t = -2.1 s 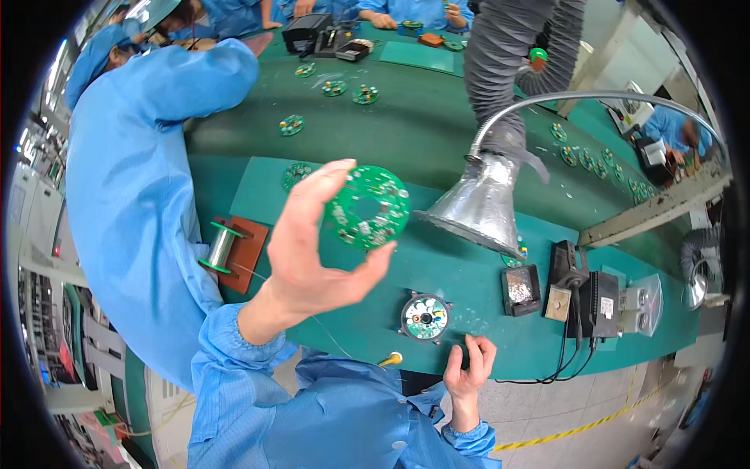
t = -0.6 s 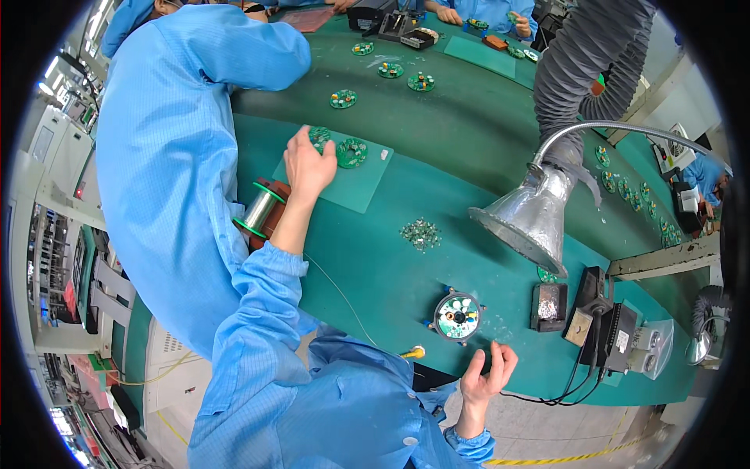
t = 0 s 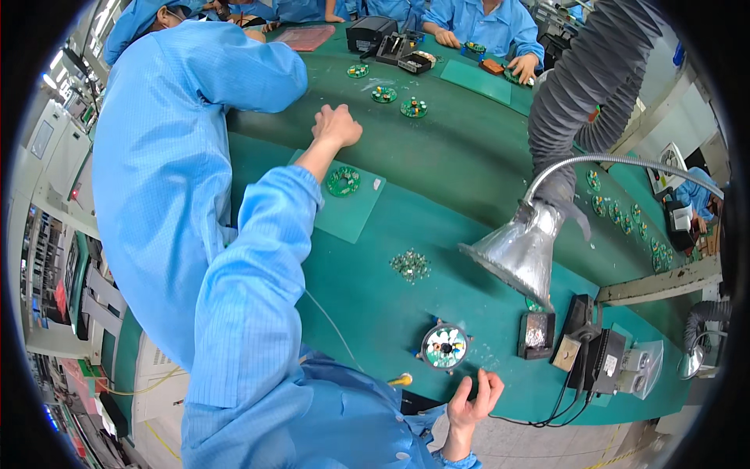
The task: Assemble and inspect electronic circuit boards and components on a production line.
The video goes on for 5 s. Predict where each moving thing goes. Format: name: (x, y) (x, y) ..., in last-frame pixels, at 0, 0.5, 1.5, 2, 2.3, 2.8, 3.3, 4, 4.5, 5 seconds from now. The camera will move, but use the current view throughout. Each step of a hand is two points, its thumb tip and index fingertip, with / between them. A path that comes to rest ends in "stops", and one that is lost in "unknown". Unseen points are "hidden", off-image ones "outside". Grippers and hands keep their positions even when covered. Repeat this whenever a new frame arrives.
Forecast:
round green circuit board: hidden hidden hidden hidden hidden hidden (386, 222) (439, 392) (443, 398) (441, 408)
round green circuit board: (383, 94) (383, 94) (362, 104) (360, 105) (363, 103) (400, 105) (433, 166) (476, 364) (466, 364) (456, 366)
left hand: (351, 123)/(339, 107) (381, 113)/(376, 91) (363, 116)/(357, 111) (362, 119)/(360, 114) (359, 119)/(363, 113) (407, 72)/(400, 69) (380, 151)/(417, 155) (454, 376)/(468, 361) (442, 371)/(460, 359) (433, 369)/(453, 364)
right hand: (471, 381)/(481, 370) (466, 382)/(477, 373) (467, 381)/(480, 373) (467, 379)/(479, 371) (466, 378)/(477, 371) (466, 381)/(479, 369) (468, 379)/(480, 368) (461, 391)/(463, 376) (468, 393)/(456, 383) (461, 394)/(447, 385)

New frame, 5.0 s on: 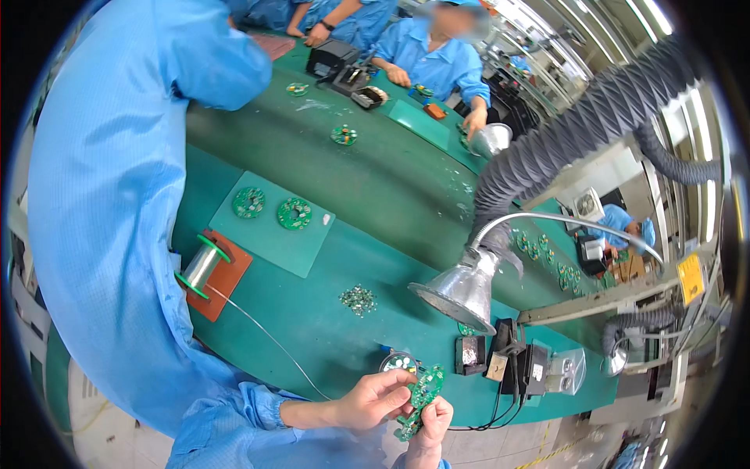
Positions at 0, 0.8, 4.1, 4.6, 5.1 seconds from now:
round green circuit board: (410, 423) hidden (333, 388) (340, 389) (290, 271)
round green circuit board: (427, 386) (427, 375) (357, 355) (363, 355) (313, 218)
left hand: (406, 391)/(420, 385) (400, 386)/(395, 384) (339, 365)/(338, 373) (343, 367)/(341, 374) (276, 229)/(276, 236)
right hand: (430, 409)/(413, 403) (419, 391)/(412, 393) unknown

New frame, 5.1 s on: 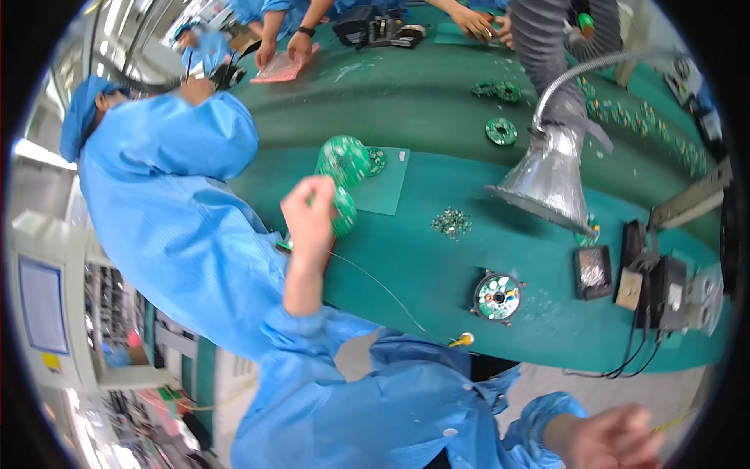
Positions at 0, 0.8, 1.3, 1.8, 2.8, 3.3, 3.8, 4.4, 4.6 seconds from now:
round green circuit board: (339, 211) (288, 192) stops
round green circuit board: (343, 161) (304, 166) stops
round green circuit board: (506, 91) (506, 91) (506, 91) (506, 91) (483, 128) (487, 293) (482, 309) (473, 305) (469, 305)
left hand: (329, 182)/(335, 188) (290, 174)/(284, 177) (489, 99)/(472, 73) (502, 111)/(498, 98) (486, 141)/(478, 115) (454, 329)/(527, 228) (438, 322)/(532, 266) (430, 320)/(518, 277) (432, 321)/(495, 295)
right hand: (623, 467)/(652, 447) (544, 343)/(547, 326) (537, 342)/(547, 325) (532, 345)/(542, 330) (529, 340)/(540, 324) (506, 312)/(538, 276) (489, 317)/(510, 305) (482, 316)/(504, 307) (480, 314)/(502, 308)

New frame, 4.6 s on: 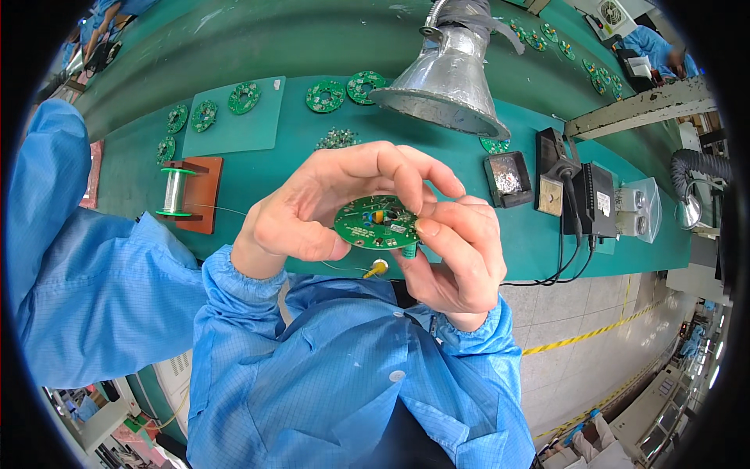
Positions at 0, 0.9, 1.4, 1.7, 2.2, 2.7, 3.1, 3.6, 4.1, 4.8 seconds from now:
round green circuit board: (379, 222) (373, 218) (369, 221) (373, 212) (384, 206) (407, 201) (391, 200) (290, 159) (247, 127) (250, 128)
left hand: (336, 253)/(410, 206) (349, 250)/(387, 218) (352, 253)/(389, 226) (355, 247)/(388, 220) (364, 230)/(398, 207) (380, 183)/(414, 175) (389, 204)/(415, 178) (292, 149)/(302, 129) (263, 129)/(257, 110) (301, 93)/(277, 68)
right hand: (394, 235)/(422, 222) (398, 232)/(419, 221) (400, 233)/(425, 223) (402, 227)/(419, 220) (406, 222)/(424, 209) (411, 207)/(435, 187) (411, 206)/(428, 187) (404, 214)/(412, 193) (428, 215)/(435, 200) (445, 218)/(453, 204)

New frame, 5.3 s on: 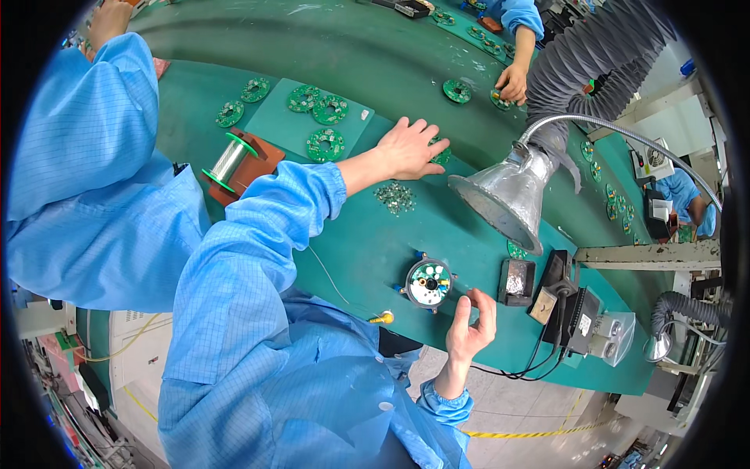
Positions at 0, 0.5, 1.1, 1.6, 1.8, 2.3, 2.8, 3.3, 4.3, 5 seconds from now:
round green circuit board: (438, 152) (433, 140) (396, 163) (362, 184) (349, 193) stops
round green circuit board: (457, 91) (457, 91) (457, 91) (444, 89) (429, 112) (380, 147) stops
left hand: (438, 174)/(448, 143) (429, 159)/(436, 131) (397, 172)/(398, 136) (442, 104)/(435, 93) (416, 127)/(412, 113) (347, 188)/(348, 159) (318, 203)/(328, 180) (329, 207)/(334, 184) (393, 299)/(421, 258) (401, 302)/(436, 261)
right hand: (463, 298)/(473, 290) (468, 300)/(478, 292) (454, 307)/(463, 300) (458, 314)/(465, 306) (460, 312)/(467, 303) (457, 309)/(464, 302) (462, 307)/(469, 300) (456, 306)/(464, 300) (414, 317)/(442, 297) (417, 310)/(441, 291)

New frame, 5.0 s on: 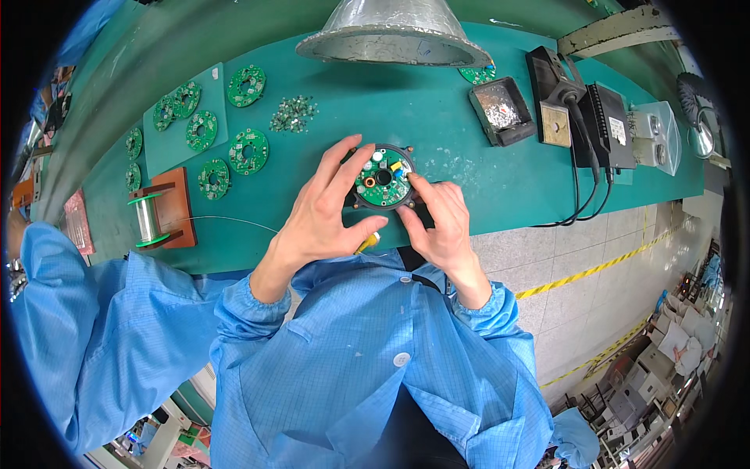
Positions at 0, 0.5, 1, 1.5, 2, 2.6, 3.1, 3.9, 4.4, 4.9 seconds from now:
round green circuit board: (247, 151) (247, 151) (247, 151) (252, 152) (135, 242) (111, 290) (261, 172) (308, 191) (359, 203) (84, 155)
left hand: (373, 216)/(374, 149) (368, 216)/(367, 141) (243, 183)/(229, 174) (274, 158)/(237, 141) (126, 294)/(143, 227) (107, 320)/(98, 282) (283, 189)/(253, 151) (328, 226)/(274, 156) (329, 227)/(301, 207) (88, 185)/(81, 186)
right hand: (403, 209)/(411, 176) (412, 202)/(419, 170) (447, 196)/(458, 167) (448, 198)/(459, 175) (453, 191)/(462, 169) (454, 190)/(463, 168) (451, 189)/(457, 168) (349, 204)/(333, 174) (347, 216)/(340, 173) (424, 182)/(429, 117)

